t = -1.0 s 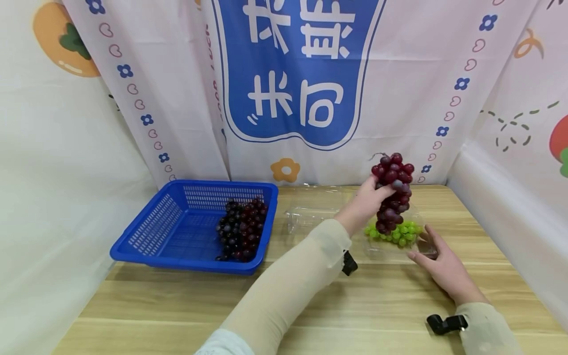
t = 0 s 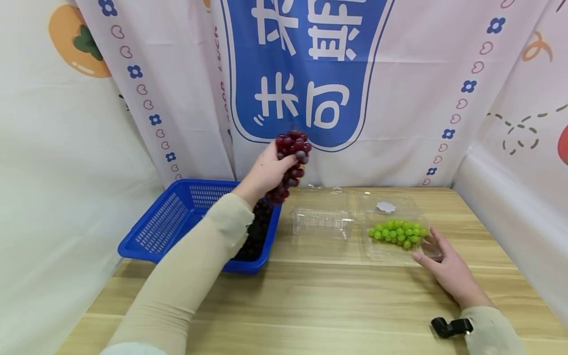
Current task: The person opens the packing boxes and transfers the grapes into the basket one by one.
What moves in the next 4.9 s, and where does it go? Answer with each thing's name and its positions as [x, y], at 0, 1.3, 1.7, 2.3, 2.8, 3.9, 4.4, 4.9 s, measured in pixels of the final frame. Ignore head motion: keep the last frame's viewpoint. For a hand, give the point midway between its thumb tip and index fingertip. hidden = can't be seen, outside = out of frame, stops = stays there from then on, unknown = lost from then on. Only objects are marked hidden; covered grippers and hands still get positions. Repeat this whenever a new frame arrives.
red grape bunch: [289, 166] [213, 211] [213, 219] [212, 230] [210, 231] hidden [211, 228] [211, 228]
left hand: [290, 147] [207, 206] unknown

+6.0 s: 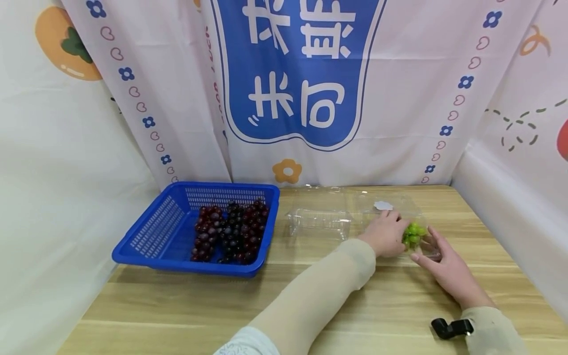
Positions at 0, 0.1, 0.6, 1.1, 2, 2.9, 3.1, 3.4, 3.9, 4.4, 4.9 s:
green grape bunch: [406, 235] [406, 234] [408, 237] [408, 240] [407, 207] [278, 149] [248, 145] [214, 159] [191, 183] [183, 196] [184, 210]
left hand: [401, 234] [400, 234] [400, 236] [401, 241] [405, 205] [276, 145] [246, 143] [214, 152] [190, 179] [180, 192] [180, 213]

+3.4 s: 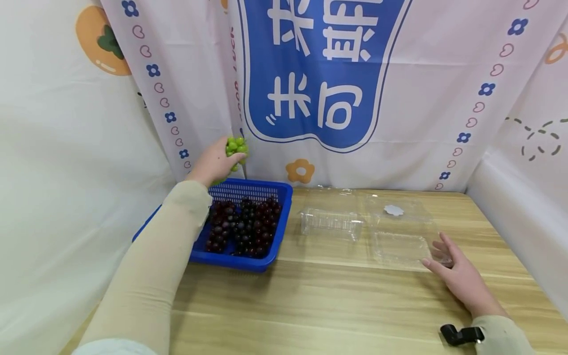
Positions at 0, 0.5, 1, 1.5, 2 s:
green grape bunch: [233, 155] [208, 177] [200, 190] [201, 203] [202, 216]
left hand: [233, 149] [208, 173] [198, 186] [197, 206] [198, 210]

